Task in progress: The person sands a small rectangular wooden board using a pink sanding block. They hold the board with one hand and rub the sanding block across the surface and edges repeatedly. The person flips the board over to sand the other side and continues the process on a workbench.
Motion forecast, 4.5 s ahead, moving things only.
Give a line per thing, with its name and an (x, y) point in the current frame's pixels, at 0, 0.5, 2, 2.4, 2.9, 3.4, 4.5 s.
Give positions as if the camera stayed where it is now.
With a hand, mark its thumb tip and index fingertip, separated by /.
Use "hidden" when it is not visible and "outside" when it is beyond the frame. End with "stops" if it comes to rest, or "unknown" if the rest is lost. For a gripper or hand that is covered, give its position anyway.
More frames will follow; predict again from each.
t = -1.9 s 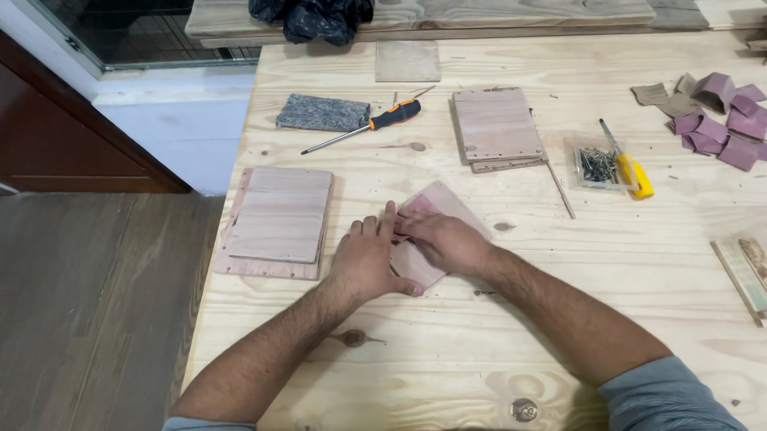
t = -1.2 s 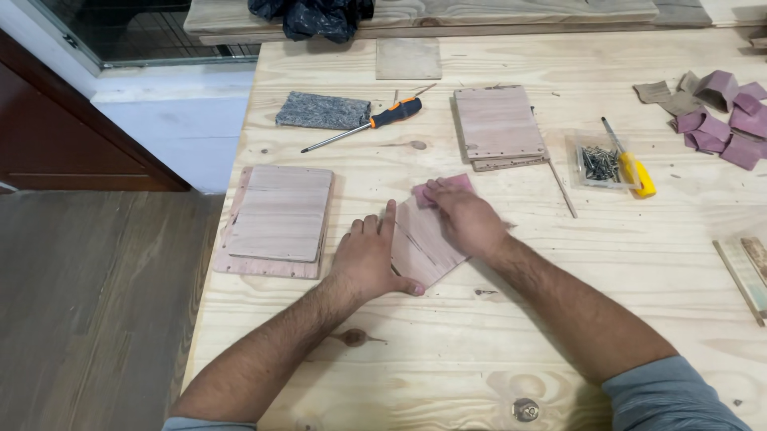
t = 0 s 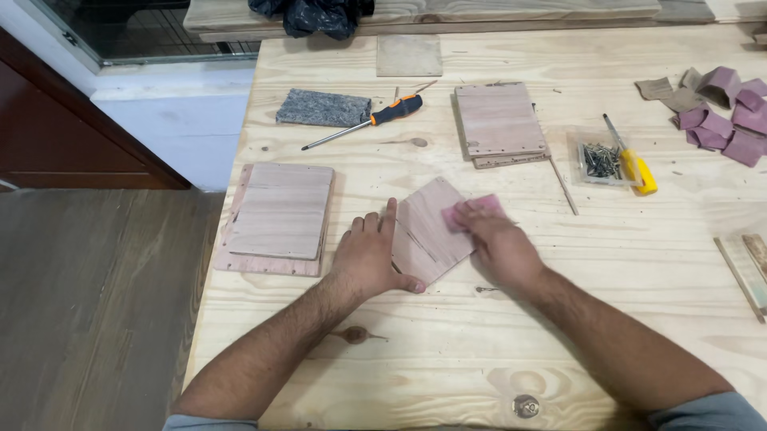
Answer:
pink sanding pad: (472, 213) (476, 240) (440, 271) (488, 226) (480, 222) (440, 229) (409, 213)
left hand: (423, 284)/(391, 204) (423, 283)/(392, 204) (390, 242)/(381, 213) (389, 246)/(380, 216) (390, 248)/(380, 218) (389, 244)/(369, 219) (404, 264)/(367, 198)
right hand: (472, 233)/(451, 215) (470, 266)/(455, 256) (480, 258)/(464, 247) (483, 251)/(461, 234) (478, 243)/(459, 226) (447, 254)/(422, 246) (409, 231)/(391, 227)

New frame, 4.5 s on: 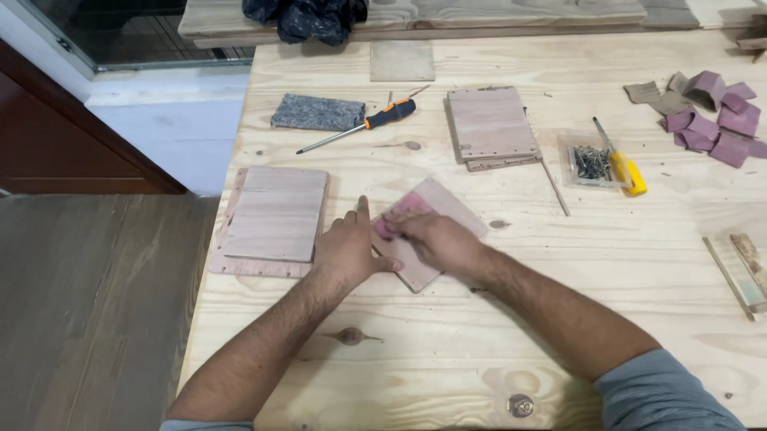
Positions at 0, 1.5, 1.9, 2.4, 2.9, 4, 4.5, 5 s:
pink sanding pad: (403, 217) (467, 232) (454, 247) (463, 235) (439, 238) (409, 215) (455, 241) (481, 228)
left hand: (398, 267)/(360, 202) (398, 267)/(382, 218) (398, 266)/(382, 217) (400, 270)/(384, 218) (397, 266)/(382, 216) (398, 266)/(375, 189) (399, 268)/(384, 217) (398, 266)/(382, 206)
right hand: (403, 234)/(385, 231) (437, 300)/(414, 293) (447, 270)/(433, 268) (468, 258)/(446, 244) (443, 259)/(420, 251) (414, 232)/(393, 226) (454, 267)/(431, 257) (479, 246)/(459, 231)

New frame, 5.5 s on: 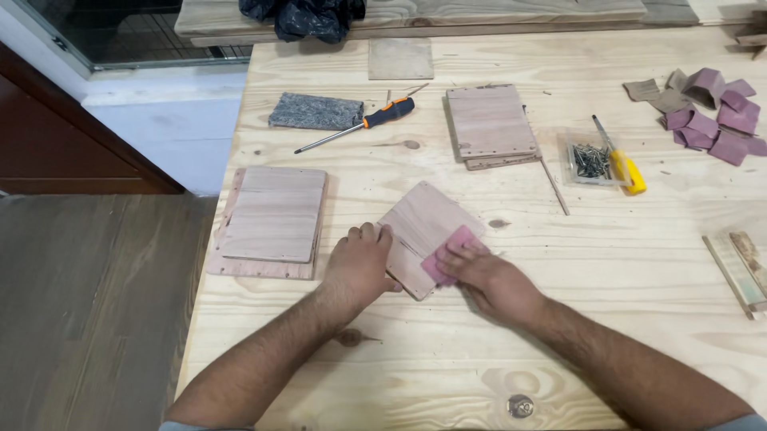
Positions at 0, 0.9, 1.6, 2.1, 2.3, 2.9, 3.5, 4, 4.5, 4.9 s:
small rectangular wooden board: (425, 237) (406, 229) (409, 233) (407, 234) (405, 233) (411, 237) (432, 229) (431, 241) stops
pink sanding pad: (453, 256) (429, 267) (440, 216) (406, 231) (404, 275) (483, 245) (517, 192) (443, 273) (496, 234) (487, 232)
left hand: (399, 284)/(385, 229) (379, 232)/(374, 207) (370, 233)/(375, 212) (362, 229)/(372, 214) (365, 230)/(372, 215) (381, 234)/(368, 207) (395, 251)/(411, 237) (401, 295)/(411, 239) (408, 298)/(410, 240) (411, 291)/(410, 236)
right hand: (456, 280)/(434, 266) (450, 256)/(430, 247) (444, 236)/(425, 224) (411, 248)/(391, 249) (432, 255)/(413, 250) (493, 226)/(484, 244) (534, 190)/(516, 182) (445, 298)/(420, 287) (490, 241)/(475, 221) (487, 243)/(465, 225)

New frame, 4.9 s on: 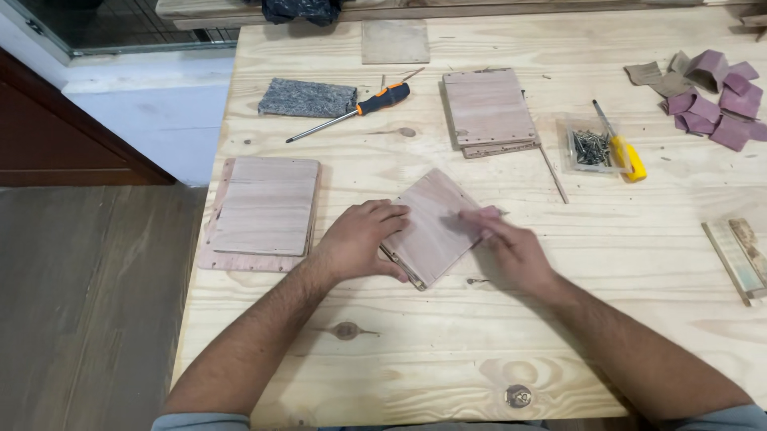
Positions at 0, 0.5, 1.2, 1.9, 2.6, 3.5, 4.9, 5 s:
pink sanding pad: (485, 223) (452, 246) (451, 259) (476, 215) (417, 219) (437, 175) (436, 179) (404, 223)
left hand: (408, 283)/(406, 227) (406, 262)/(404, 225) (395, 252)/(403, 219) (392, 248)/(399, 203) (387, 250)/(381, 195) (390, 254)/(372, 212) (391, 255)/(366, 223) (388, 257)/(363, 224)
right hand: (485, 234)/(463, 215) (457, 261)/(443, 254) (446, 290)/(432, 287) (477, 236)/(450, 214) (421, 241)/(397, 232) (435, 188)/(417, 174) (434, 197)/(415, 191) (409, 242)/(387, 244)

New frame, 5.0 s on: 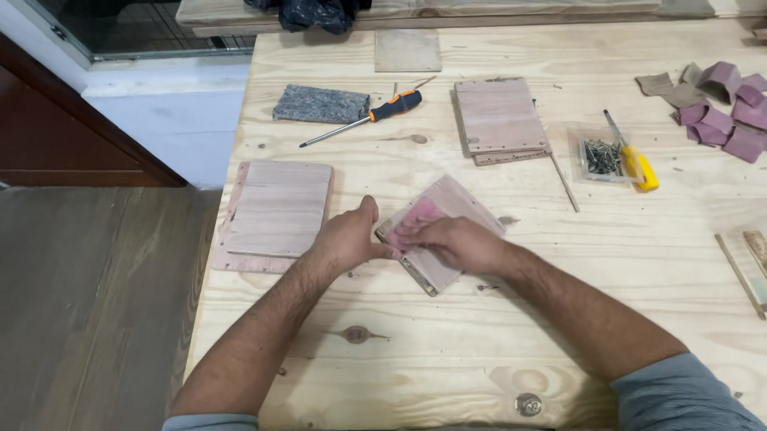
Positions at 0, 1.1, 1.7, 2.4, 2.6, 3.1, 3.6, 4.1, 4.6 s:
pink sanding pad: (415, 225) (449, 250) (495, 231) (476, 242) (466, 261) (453, 263) (447, 241) (433, 204) (421, 217)
left hand: (398, 258)/(374, 225) (401, 255)/(377, 227) (403, 250)/(394, 210) (400, 252)/(397, 208) (399, 251)/(396, 207) (400, 251)/(397, 209) (400, 253)/(397, 208) (400, 252)/(382, 211) (398, 253)/(378, 203)
right hand: (419, 243)/(397, 245) (449, 278)/(439, 276) (494, 255)/(471, 242) (483, 247)/(470, 242) (469, 285)/(450, 279) (449, 286)/(439, 288) (448, 263)/(437, 262) (438, 227)/(419, 222) (427, 239)/(412, 240)

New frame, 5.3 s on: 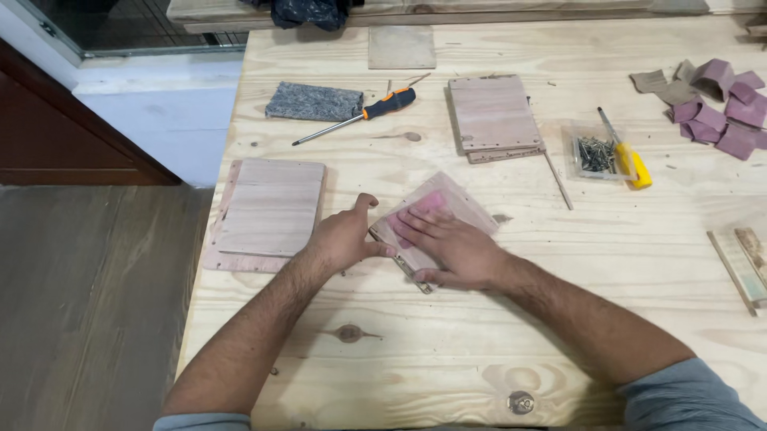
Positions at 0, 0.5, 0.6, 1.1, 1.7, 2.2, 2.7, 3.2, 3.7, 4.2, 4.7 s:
pink sanding pad: (418, 218) (416, 216) (443, 183) (462, 201) (461, 249) (453, 256) (449, 257) (441, 261) (423, 218) (407, 209) (407, 208)
left hand: (394, 250)/(373, 205) (393, 251)/(376, 207) (394, 251)/(375, 207) (395, 251)/(378, 209) (394, 250)/(384, 212) (393, 247)/(384, 213) (394, 251)/(385, 215) (394, 251)/(383, 215) (395, 251)/(377, 201) (393, 250)/(374, 195) (393, 252)/(375, 186)
right hand: (413, 278)/(397, 229) (408, 261)/(394, 225) (424, 220)/(417, 185) (445, 243)/(437, 203) (440, 321)/(438, 271) (438, 331)/(431, 280) (435, 323)/(423, 268) (432, 334)/(417, 273) (417, 266)/(413, 213) (396, 255)/(387, 212) (395, 248)/(385, 210)

